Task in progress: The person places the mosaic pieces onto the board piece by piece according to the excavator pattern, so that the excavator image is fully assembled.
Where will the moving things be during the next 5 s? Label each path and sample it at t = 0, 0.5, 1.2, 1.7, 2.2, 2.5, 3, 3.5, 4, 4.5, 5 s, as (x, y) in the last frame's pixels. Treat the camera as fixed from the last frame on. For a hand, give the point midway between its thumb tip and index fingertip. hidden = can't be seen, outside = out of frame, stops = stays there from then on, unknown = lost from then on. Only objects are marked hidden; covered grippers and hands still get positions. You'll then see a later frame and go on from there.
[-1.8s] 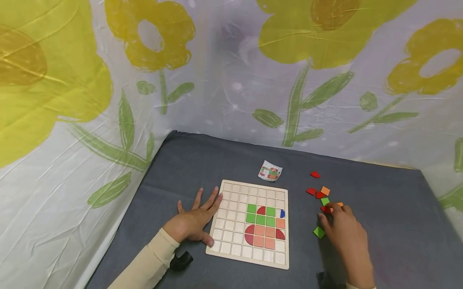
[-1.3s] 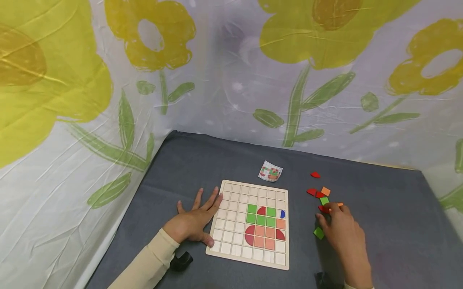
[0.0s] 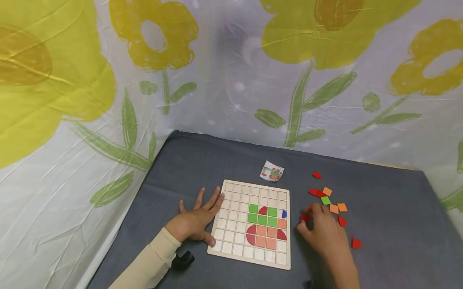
red quarter-circle tile: (305, 218) (287, 238) (281, 243) stops
red quarter-circle tile: (313, 192) (313, 192) (313, 192) (313, 192) (313, 192) (313, 192) (313, 192) (313, 192) (313, 192) (312, 192) (299, 193)
right hand: (296, 217) (280, 238) (273, 248) (272, 247) (290, 233) (303, 228) (315, 214) (314, 202) (306, 194) (304, 194) (293, 195)

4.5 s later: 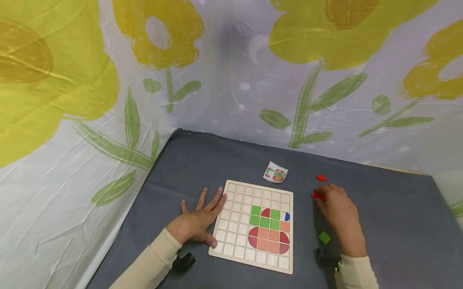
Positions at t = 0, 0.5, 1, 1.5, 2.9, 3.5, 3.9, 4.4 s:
red quarter-circle tile: (316, 195) (304, 196) (262, 198) (258, 201) stops
orange square tile: (332, 195) (332, 195) (332, 195) (332, 195) (331, 195) (324, 192) (320, 193) (313, 193)
right hand: (308, 196) (297, 197) (257, 200) (251, 203) (319, 192) (315, 194) (311, 194) (304, 193)

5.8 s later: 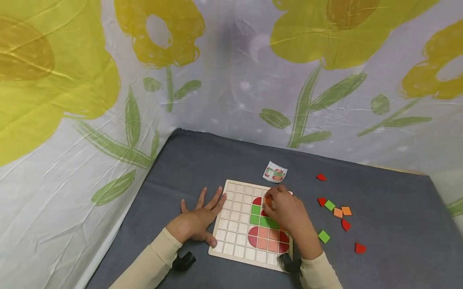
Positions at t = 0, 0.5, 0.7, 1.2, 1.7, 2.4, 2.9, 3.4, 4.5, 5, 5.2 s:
red quarter-circle tile: (322, 201) (322, 201) (322, 201) (322, 201) (322, 201) (322, 201) (323, 200) (313, 198) (276, 203) stops
right hand: (260, 201) (258, 202) (258, 202) (260, 203) (261, 209) (305, 197) (311, 203) (303, 199) (268, 202) stops

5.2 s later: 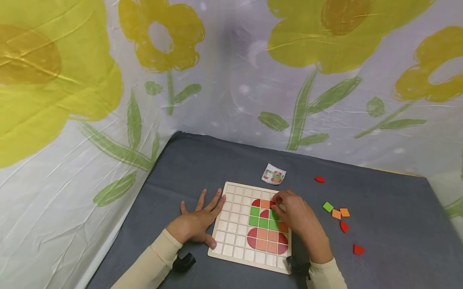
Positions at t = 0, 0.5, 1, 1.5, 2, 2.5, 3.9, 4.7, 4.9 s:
orange square tile: (336, 214) (336, 214) (336, 214) (336, 214) (336, 214) (338, 214) (253, 204) (249, 209) (248, 209)
right hand: (267, 204) (309, 200) (276, 201) (269, 205) (281, 202) (324, 212) (250, 204) (244, 210) (243, 210)

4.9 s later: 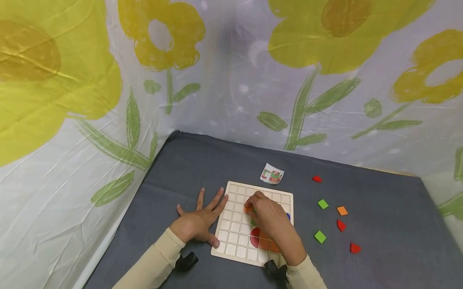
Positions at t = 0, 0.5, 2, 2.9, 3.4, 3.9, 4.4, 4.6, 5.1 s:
green square tile: (323, 204) (323, 204) (313, 206) (240, 201) (239, 205) stops
right hand: (242, 209) (277, 196) (302, 203) (233, 200) (231, 205) (233, 205) (290, 200) (320, 214) (331, 224)

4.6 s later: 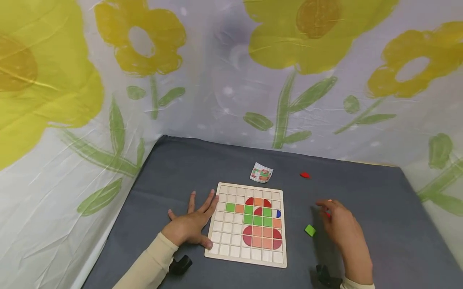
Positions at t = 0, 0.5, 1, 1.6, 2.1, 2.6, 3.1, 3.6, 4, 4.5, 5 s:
red quarter-circle tile: (328, 216) (326, 217) (321, 218) (259, 197) (224, 204) (221, 206) stops
right hand: (309, 208) (320, 217) (316, 218) (255, 199) (222, 203) (217, 205) (217, 205) (252, 192) (296, 188) (329, 194) (315, 215)

